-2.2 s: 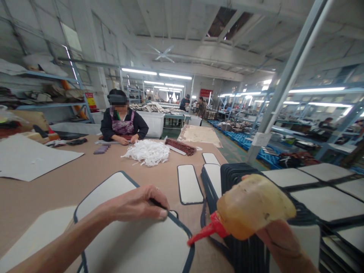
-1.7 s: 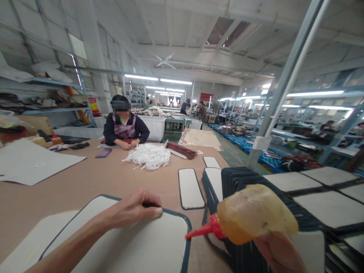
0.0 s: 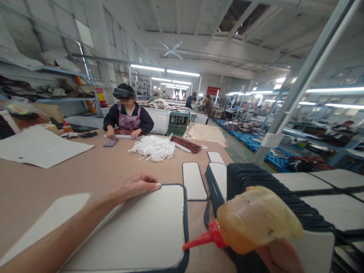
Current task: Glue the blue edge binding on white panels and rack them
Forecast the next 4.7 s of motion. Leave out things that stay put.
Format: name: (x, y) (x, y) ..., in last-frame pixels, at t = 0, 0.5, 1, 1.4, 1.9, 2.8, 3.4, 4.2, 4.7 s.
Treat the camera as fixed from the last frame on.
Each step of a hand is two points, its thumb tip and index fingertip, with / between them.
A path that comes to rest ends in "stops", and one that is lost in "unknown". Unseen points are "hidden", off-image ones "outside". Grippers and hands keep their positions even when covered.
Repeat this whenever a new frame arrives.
amber glue bottle with red nozzle: (254, 220) (254, 214) (259, 211) (255, 201) (248, 193) (238, 192) (236, 196) (236, 200) (235, 200)
white panel with blue edge binding: (134, 234) (139, 227) (150, 215) (161, 206) (162, 205) (159, 203) (158, 203) (157, 202) (157, 200)
left hand: (164, 186)/(159, 193) (162, 182)/(158, 187) (160, 177)/(155, 182) (159, 178)/(157, 184) (157, 180)/(158, 184) (156, 178)/(155, 181) (159, 174)/(155, 178) (159, 168)/(159, 169) (159, 165)/(158, 167)
right hand: (252, 226)/(251, 215) (254, 221)/(255, 213) (257, 219)/(260, 209) (253, 209)/(261, 198) (249, 201)/(257, 182) (237, 202)/(242, 189) (235, 203)/(235, 191) (237, 208)/(236, 198) (238, 208)/(237, 200)

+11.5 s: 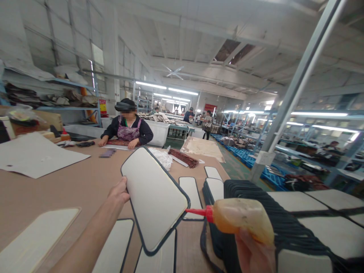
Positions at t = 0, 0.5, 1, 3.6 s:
amber glue bottle with red nozzle: (239, 218) (244, 211) (227, 198) (200, 220)
white panel with blue edge binding: (152, 199) (150, 201) (157, 209) (186, 200)
right hand: (240, 225)/(247, 211) (248, 215)/(254, 198) (231, 201)/(237, 187) (211, 222)/(205, 216)

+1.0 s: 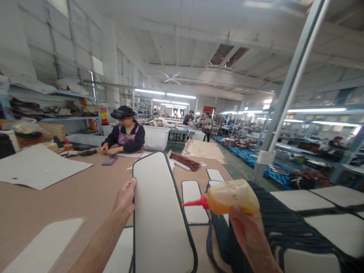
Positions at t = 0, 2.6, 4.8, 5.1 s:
amber glue bottle with red nozzle: (229, 199) (204, 223) (263, 208) (266, 213)
white panel with blue edge binding: (161, 215) (189, 204) (153, 242) (152, 243)
right hand: (233, 202)/(238, 188) (215, 224)/(208, 218) (266, 212)/(259, 180) (270, 220)/(267, 189)

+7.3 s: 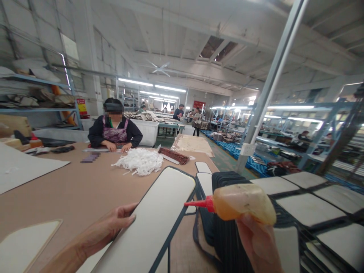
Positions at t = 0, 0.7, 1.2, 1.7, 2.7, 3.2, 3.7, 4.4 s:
amber glue bottle with red nozzle: (240, 203) (236, 211) (233, 215) (230, 220) (227, 213) (226, 210) (216, 210) (204, 210)
white panel with blue edge binding: (154, 221) (154, 221) (155, 219) (154, 218) (150, 214) (149, 217) (149, 215) (162, 210)
left hand: (138, 218)/(150, 203) (144, 211)/(154, 200) (145, 208)/(154, 199) (147, 201)/(154, 195) (149, 191)/(151, 189) (150, 191)/(151, 188) (149, 193)/(149, 190) (153, 209)/(156, 192)
right hand: (241, 209)/(250, 191) (236, 217)/(244, 197) (233, 222)/(236, 204) (231, 231)/(233, 214) unknown

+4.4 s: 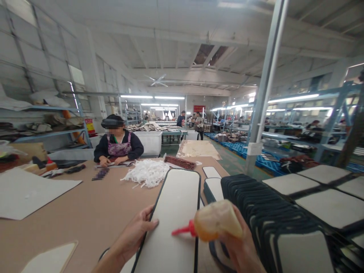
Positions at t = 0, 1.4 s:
amber glue bottle with red nozzle: (215, 221) (216, 208)
right hand: (219, 236)/(224, 207) (219, 218)/(224, 194)

